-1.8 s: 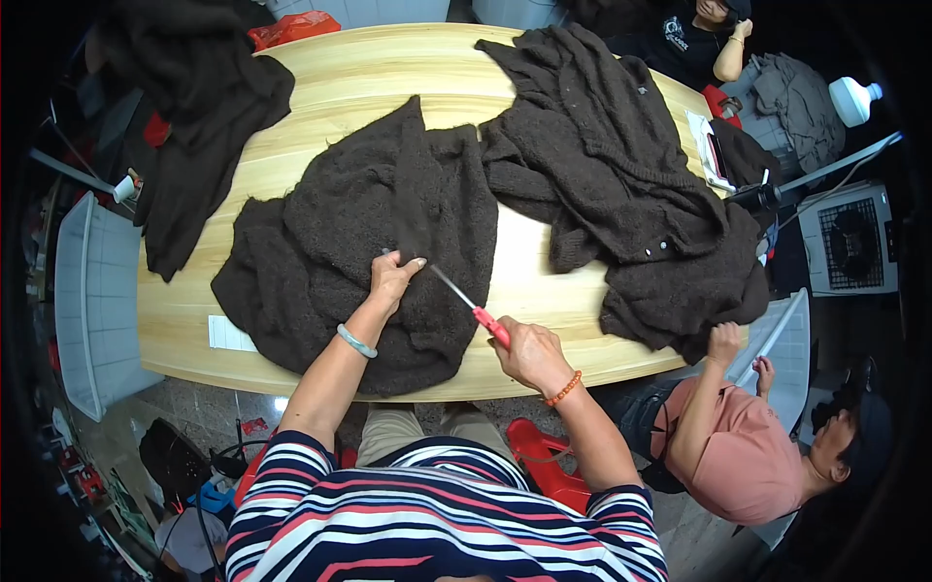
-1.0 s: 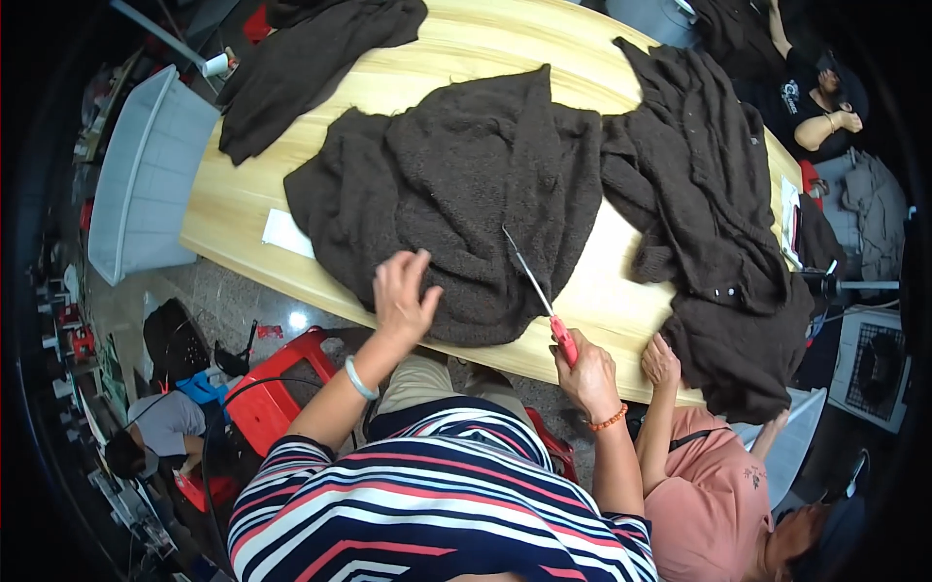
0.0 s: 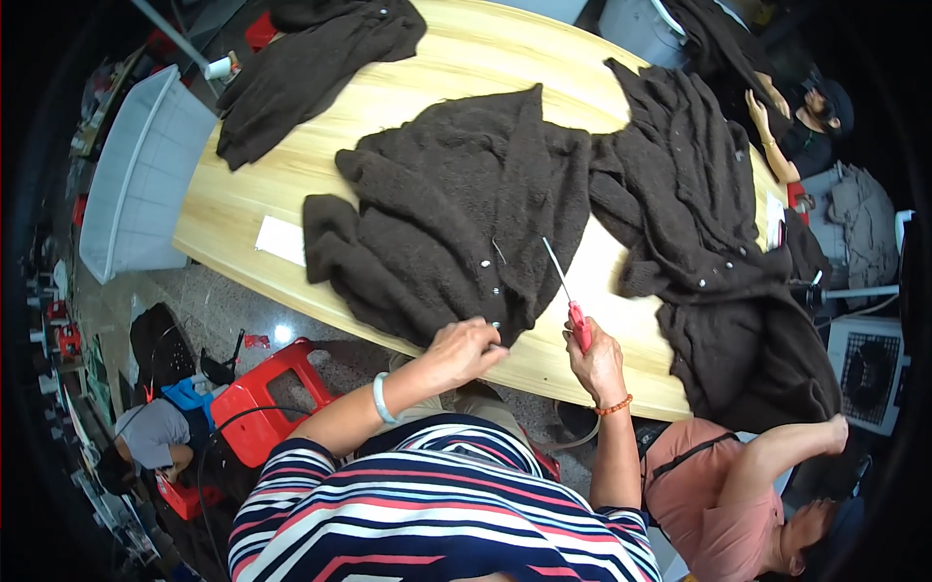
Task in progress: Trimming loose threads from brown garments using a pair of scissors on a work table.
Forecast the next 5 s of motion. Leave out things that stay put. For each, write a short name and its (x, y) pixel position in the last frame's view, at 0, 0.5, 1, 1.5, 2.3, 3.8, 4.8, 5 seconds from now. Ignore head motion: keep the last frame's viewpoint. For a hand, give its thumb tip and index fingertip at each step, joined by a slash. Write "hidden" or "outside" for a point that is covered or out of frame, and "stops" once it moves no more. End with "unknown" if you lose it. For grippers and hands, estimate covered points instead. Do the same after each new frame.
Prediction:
red-handled tool with long metal tip: (572, 306) (526, 334) (528, 334) (532, 335) (538, 373) (515, 328) (478, 358) (494, 354)
brown knit cardigan: (451, 218) (461, 221) (462, 210) (455, 195) (455, 187) (455, 187) (536, 183) (615, 344)
left hand: (501, 352)/(496, 339) (470, 310)/(484, 271) (464, 287)/(484, 251) (493, 294)/(500, 266) (495, 307)/(492, 272) (485, 285)/(484, 237) (531, 255)/(537, 245) (509, 514)/(530, 526)
right hand: (569, 334)/(573, 327) (535, 361)/(546, 356) (537, 361)/(550, 360) (544, 359)/(551, 357) (549, 399)/(558, 398) (532, 355)/(540, 352) (503, 393)/(506, 377) (494, 366)/(497, 343)

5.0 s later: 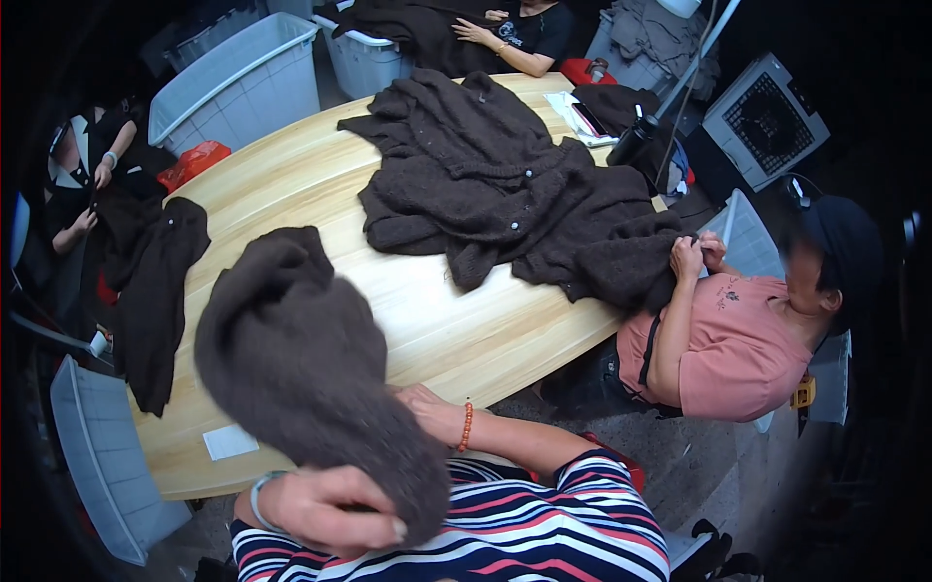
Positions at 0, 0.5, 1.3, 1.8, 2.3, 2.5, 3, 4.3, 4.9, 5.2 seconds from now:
red-handled tool with long metal tip: (403, 418) (424, 389) (457, 342) (362, 300) (362, 305) (444, 275) (388, 244) (408, 305) (424, 292) (362, 354)
brown knit cardigan: (313, 386) (509, 285) (445, 163) stops
brown knit cardigan: hidden (265, 354) (291, 341) (304, 347) (296, 347) (311, 359) (343, 338) (350, 357) (339, 365) (359, 356)
left hand: (380, 535)/(395, 537) (567, 416)/(582, 405) (373, 413)/(368, 399) (299, 396)/(283, 391) (376, 427)/(363, 391) (343, 461)/(332, 393) (275, 362)/(237, 345) (283, 434)/(272, 413) (404, 402)/(405, 394) (277, 376)/(261, 366)
right hand: (386, 432)/(375, 414) (567, 345)/(569, 327) (474, 363)/(466, 344) (376, 326)/(370, 298) (374, 333)/(371, 311) (451, 312)/(443, 292) (399, 276)/(396, 260) (430, 324)/(412, 303) (443, 316)/(422, 295) (387, 367)/(369, 350)

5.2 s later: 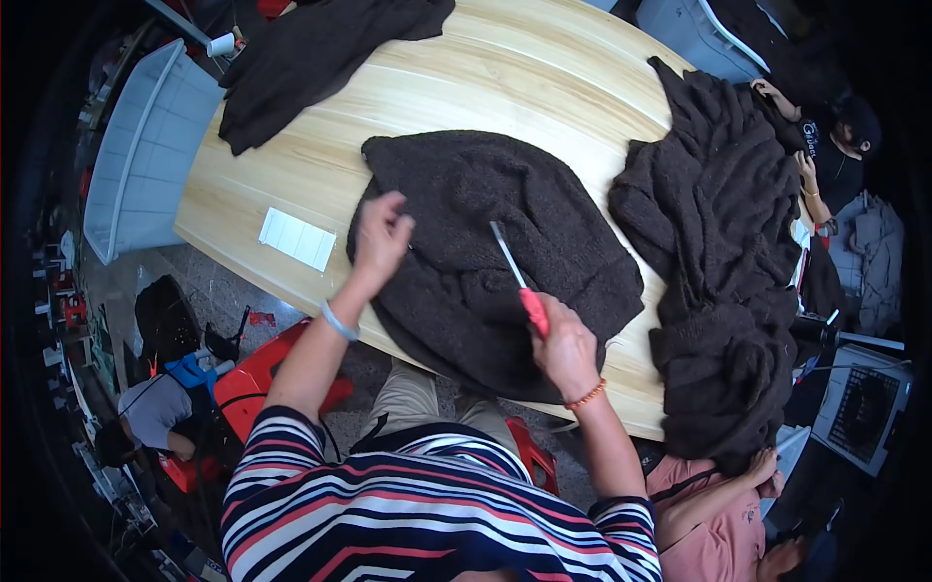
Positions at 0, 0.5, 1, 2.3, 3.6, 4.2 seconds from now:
red-handled tool with long metal tip: (526, 292) (515, 271) (702, 265) (607, 290) (545, 336) (550, 278)
brown knit cardigan: (492, 262) (486, 260) (497, 260) (486, 271) (486, 271) (466, 303)
left hand: (408, 221)/(399, 197) (371, 161)/(369, 139) (414, 159)/(417, 145) (515, 238)/(528, 201) (474, 253)/(494, 211) (430, 289)/(446, 257)
right hand: (536, 325)/(537, 297) (524, 308)/(522, 277) (677, 300)/(682, 272) (608, 318)/(613, 300) (550, 370)/(560, 363) (554, 314)/(563, 294)

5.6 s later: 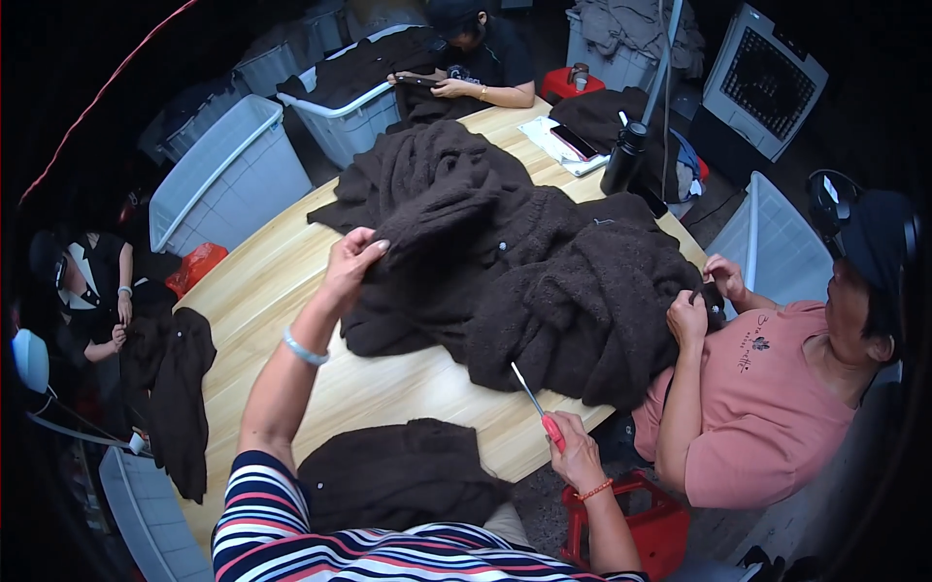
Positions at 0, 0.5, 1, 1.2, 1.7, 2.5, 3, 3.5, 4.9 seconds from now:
red-handled tool with long metal tip: (545, 418) (438, 448) (394, 512) (387, 527) (389, 516) (447, 479) (450, 483) (429, 527) (414, 542)
brown knit cardigan: (434, 218) (359, 400) (345, 416) (342, 420) (324, 422) (324, 422) (319, 431) (343, 424) (343, 424)
left hand: (386, 243)/(384, 242) (340, 510)/(326, 494) (359, 487)/(357, 483) (354, 491)/(354, 487) (342, 466)/(324, 449) (365, 505)/(355, 477) (384, 541)/(377, 523) (388, 505)/(380, 481) (376, 521)/(363, 498)
right hand: (552, 437)/(552, 413) (463, 469)/(443, 445) (419, 522)/(408, 509) (412, 534)/(411, 525) (417, 526)/(397, 509) (469, 501)/(452, 478) (470, 502)/(455, 481) (449, 548)/(449, 536) (438, 554)/(434, 543)

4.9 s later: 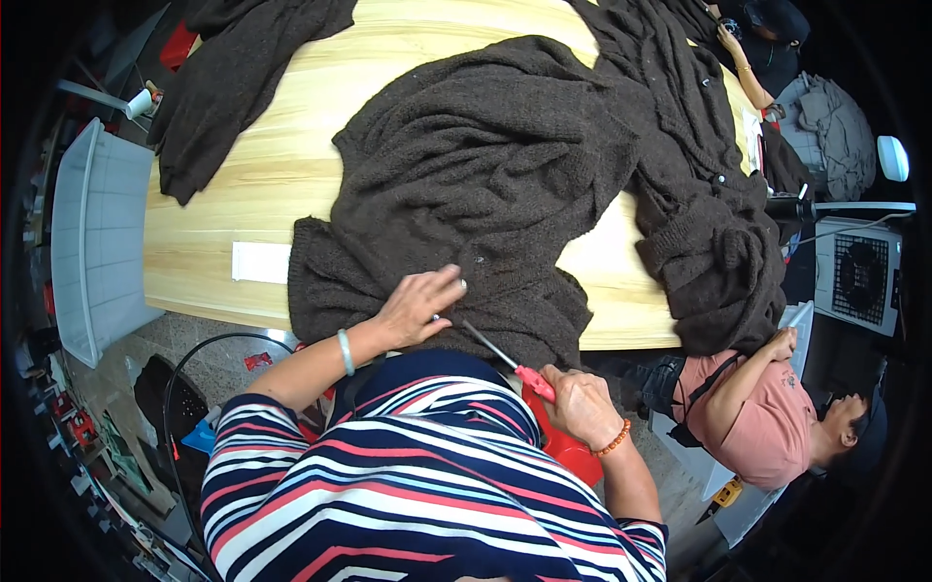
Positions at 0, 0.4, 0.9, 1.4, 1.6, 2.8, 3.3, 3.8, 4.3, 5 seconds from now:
red-handled tool with long metal tip: (520, 370) (498, 347) (553, 269) (520, 130) (496, 106) (459, 127) (448, 153) (553, 215) (571, 243) (586, 278)
brown knit cardigan: (473, 196) (473, 181) (485, 177) (485, 177) (485, 177) (485, 177) (485, 177) (463, 197) (477, 189) (499, 162)
left hand: (444, 319)/(460, 286) (425, 311)/(432, 293) (448, 91)/(434, 74) (474, 120)/(462, 81) (477, 127)/(465, 91) (414, 149)/(407, 109) (410, 150)/(403, 110) (364, 215)/(357, 152) (368, 183)/(371, 165) (389, 214)/(411, 178)
right hand: (546, 394)/(548, 381) (535, 371)/(532, 356) (574, 306)/(568, 280) (543, 159)/(543, 146) (515, 128)/(521, 120) (484, 143)/(493, 137) (481, 161)/(486, 156) (563, 239)/(568, 228) (579, 275)/(577, 256) (599, 305)/(599, 293)

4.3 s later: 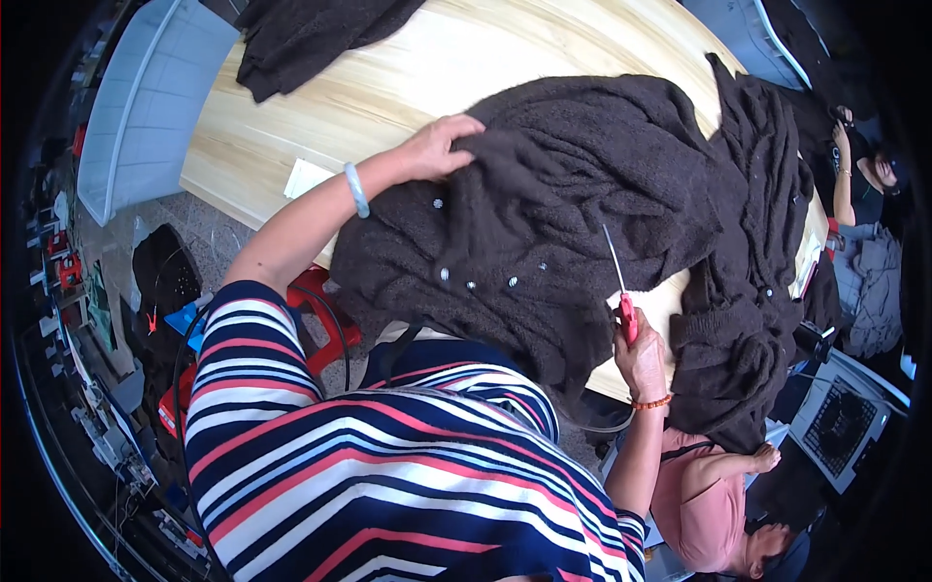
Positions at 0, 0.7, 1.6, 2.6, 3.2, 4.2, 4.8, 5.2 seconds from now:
red-handled tool with long metal tip: (625, 297) (622, 331) hidden (620, 295) (555, 308) (514, 253) (534, 239) (509, 227)
brown knit cardigan: (561, 204) (593, 191) (613, 554) hidden hidden hidden hidden hidden
brown knit cardigan: (465, 293) (465, 293) (465, 293) (465, 293) (491, 257) (489, 251) (508, 257) (509, 261)
left hand: (466, 157)/(476, 140) (477, 198)/(513, 174) outside (390, 296)/(369, 283) (401, 239)/(403, 220) (383, 244)/(348, 228) (475, 354)/(469, 330) (609, 359)/(621, 353)
right hand: (619, 329)/(624, 310) (621, 359)/(626, 348) (517, 289)/(492, 257) (608, 319)/(616, 293) (568, 339)/(571, 306) (539, 282)/(537, 253) (557, 271)/(550, 241) (549, 244)/(531, 225)

